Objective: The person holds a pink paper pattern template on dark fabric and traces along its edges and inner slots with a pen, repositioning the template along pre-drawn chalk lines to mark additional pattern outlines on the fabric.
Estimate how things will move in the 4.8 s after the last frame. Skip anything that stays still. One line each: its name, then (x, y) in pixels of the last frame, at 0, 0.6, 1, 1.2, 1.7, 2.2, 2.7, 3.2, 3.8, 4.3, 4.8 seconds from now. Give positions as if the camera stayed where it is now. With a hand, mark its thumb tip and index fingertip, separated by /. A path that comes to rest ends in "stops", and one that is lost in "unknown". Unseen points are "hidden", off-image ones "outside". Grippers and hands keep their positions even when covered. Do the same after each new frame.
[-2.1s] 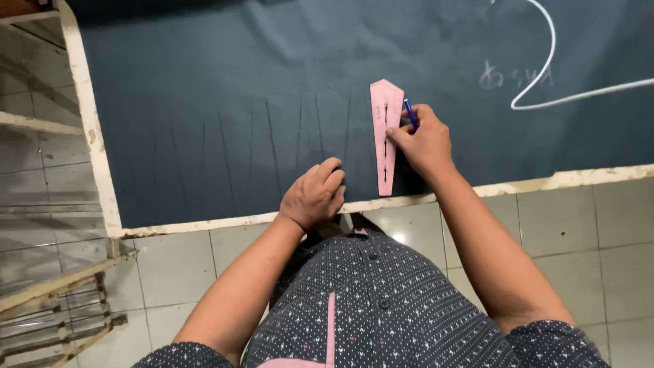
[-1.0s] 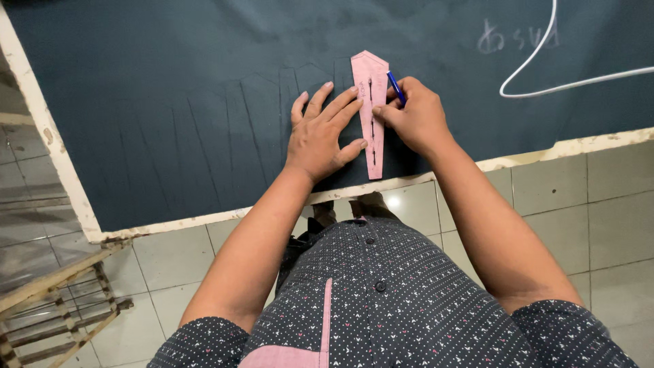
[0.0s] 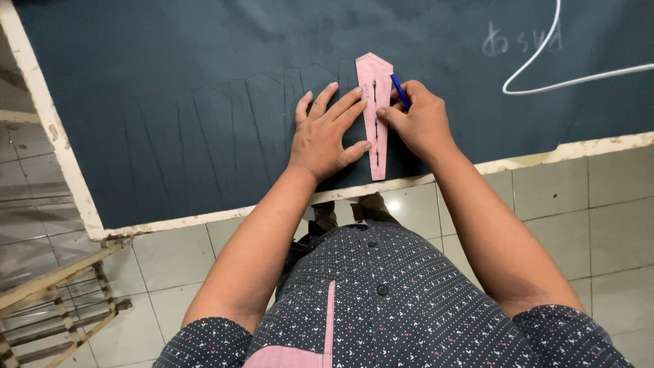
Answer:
pink paper pattern template: (376, 112) (379, 113) (379, 112) (378, 111) (380, 112) (382, 112) (377, 102) (377, 107) (378, 112) (380, 116) (386, 122)
blue pen: (401, 92) (402, 93) (401, 92) (401, 91) (401, 93) (404, 86) (381, 110) (378, 33) (405, 43) (426, 90) (422, 201)
left hand: (368, 146)/(363, 102) (372, 148)/(367, 105) (375, 154)/(376, 111) (373, 154)/(373, 110) (375, 154)/(374, 111) (375, 158)/(378, 125) (389, 162)/(382, 138) (389, 159)/(383, 147) (386, 160)/(382, 150) (375, 164)/(383, 143) (378, 165)/(388, 136)
right hand: (380, 110)/(394, 99) (384, 112)/(400, 100) (384, 110)/(399, 99) (383, 110)/(399, 100) (385, 110)/(401, 102) (394, 92)/(399, 90) (366, 121)/(378, 120) (360, 40)/(369, 36) (388, 46)/(395, 46) (412, 90)/(418, 85) (411, 201)/(414, 194)

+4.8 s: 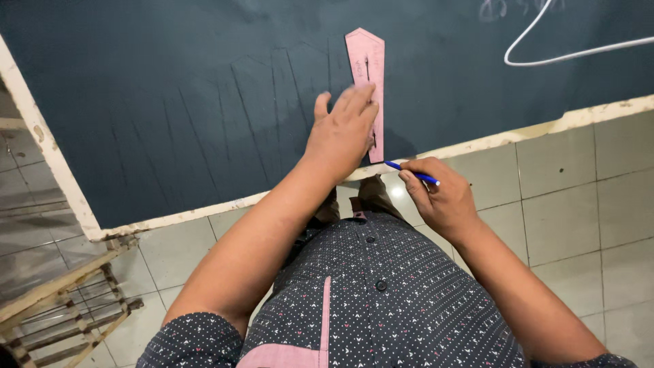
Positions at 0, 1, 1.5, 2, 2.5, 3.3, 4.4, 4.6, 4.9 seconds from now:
pink paper pattern template: (372, 91) (375, 90) (377, 89) (380, 88) (382, 86) (391, 84) (393, 92) (389, 92) (429, 77)
blue pen: (414, 174) (415, 179) (401, 162) (421, 95) (409, 74) (426, 125) (434, 103) (414, 80) (489, 52)
left hand: (367, 140)/(375, 106) (370, 153)/(375, 93) (355, 105)/(372, 97) (376, 124)/(375, 93) (379, 123)/(375, 93) (386, 122)/(382, 92) (389, 128)/(378, 73) (391, 130)/(374, 69) (372, 121)/(366, 66)
right hand: (402, 174)/(405, 167) (402, 178)/(405, 171) (386, 159)/(390, 152) (409, 96)/(412, 84) (397, 73)/(402, 63) (413, 123)/(417, 113) (422, 92)/(409, 87) (397, 86)/(395, 88) (462, 69)/(446, 67)

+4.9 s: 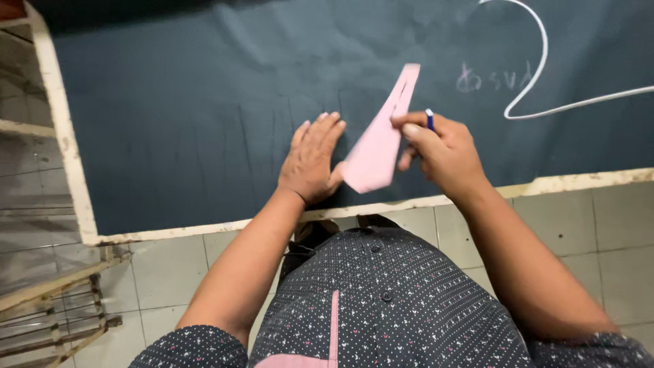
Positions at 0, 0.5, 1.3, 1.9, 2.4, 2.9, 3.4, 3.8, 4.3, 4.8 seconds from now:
blue pen: (430, 122) (404, 139) (407, 140) (407, 140) (413, 159) (411, 162) (411, 162) (410, 162) (412, 113) (387, 97)
left hand: (344, 164)/(340, 120) (360, 170)/(361, 133) (368, 173)/(374, 135) (369, 172)/(374, 134) (371, 173)/(377, 135) (371, 174)/(376, 136) (370, 179)/(376, 135) (370, 181)/(379, 141) (388, 176)/(380, 141) (381, 176)/(383, 158)
right hand: (408, 132)/(398, 129) (389, 152)/(399, 139) (389, 153)/(400, 140) (390, 152)/(399, 139) (402, 179)/(401, 145) (401, 185)/(397, 145) (401, 186)/(397, 144) (401, 185)/(398, 145) (398, 122)/(400, 115) (373, 104)/(382, 101)

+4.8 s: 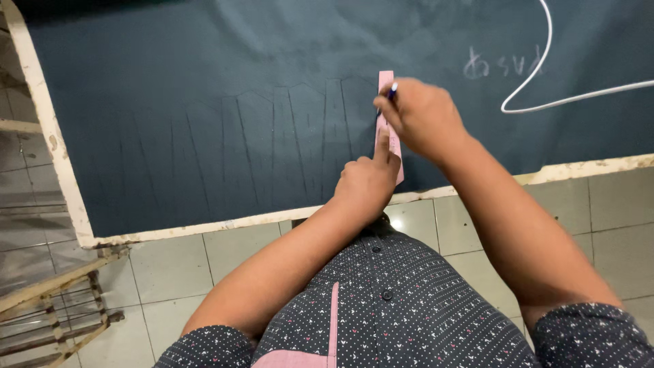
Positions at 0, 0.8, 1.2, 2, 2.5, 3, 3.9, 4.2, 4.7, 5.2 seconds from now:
pink paper pattern template: (387, 131) (394, 124) (396, 132) (397, 133) (394, 133) (393, 132) (393, 132) (395, 132) (395, 121) (428, 122)
blue pen: (390, 95) (426, 61) (439, 182) (417, 207) (422, 169) (425, 146) (420, 98) (444, 97) (430, 127) (460, 113)
left hand: (384, 175)/(385, 156) (383, 169)/(390, 150) (378, 173)/(389, 134) (381, 166)/(391, 136) (380, 166)/(388, 134) (379, 165)/(385, 136) (380, 165)/(384, 136) (380, 166)/(384, 136) (383, 169)/(369, 104) (392, 158)/(404, 118)
right hand: (377, 103)/(385, 99) (411, 63)/(419, 61) (430, 182)/(434, 177) (409, 210)/(411, 200) (412, 171)/(416, 163) (415, 147)/(419, 136) (412, 97)/(416, 89) (428, 97)/(430, 99) (407, 129)/(407, 124) (437, 126)/(455, 106)

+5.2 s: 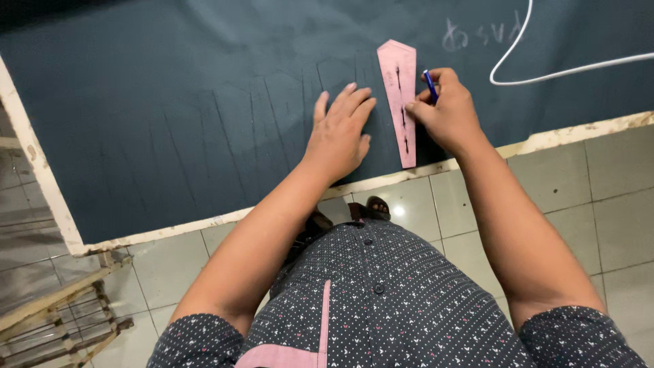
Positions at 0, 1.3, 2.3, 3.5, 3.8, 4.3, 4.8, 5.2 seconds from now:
blue pen: (431, 87) (428, 92) (425, 92) (398, 64) (391, 29) (411, 27) (435, 83) (435, 181)
left hand: (368, 140)/(374, 97) (393, 143)/(386, 92) (395, 144)/(388, 94) (395, 144)/(397, 126) (392, 141)/(396, 120) (389, 138)/(394, 117) (390, 140)/(396, 124) (389, 145)/(394, 130)
right hand: (409, 103)/(426, 81) (404, 109)/(415, 88) (406, 108)/(415, 86) (385, 67)/(398, 68) (377, 30)/(386, 30) (399, 27)/(405, 27) (427, 82)/(434, 80) (427, 182)/(429, 178)

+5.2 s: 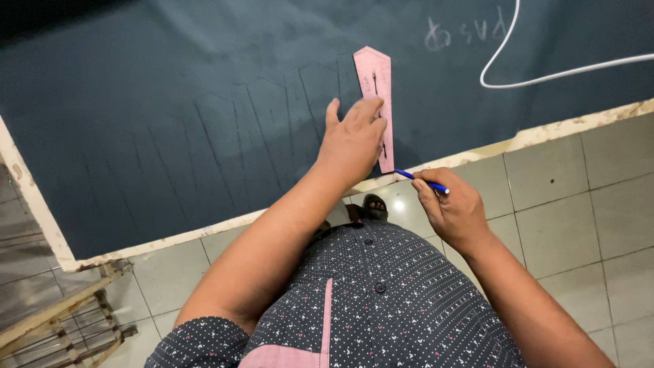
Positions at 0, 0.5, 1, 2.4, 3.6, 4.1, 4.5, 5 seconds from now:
pink paper pattern template: (382, 106) (387, 105) (387, 108) (383, 99) (382, 102) (387, 92) (413, 105) (417, 102)
blue pen: (424, 181) (423, 189) (411, 172) (418, 110) (430, 117) (453, 95) (446, 89) (447, 93)
left hand: (376, 145)/(380, 129) (378, 147)/(384, 125) (364, 119)/(386, 104) (378, 135)/(372, 111) (377, 138)/(371, 94) (371, 131)/(363, 89) (376, 138)/(384, 99) (400, 135)/(406, 85)
right hand: (416, 182)/(418, 177) (413, 190)/(416, 182) (401, 172)/(405, 165) (410, 110)/(413, 105) (417, 122)/(410, 115) (425, 94)/(416, 95) (420, 102)/(431, 86) (422, 100)/(432, 100)

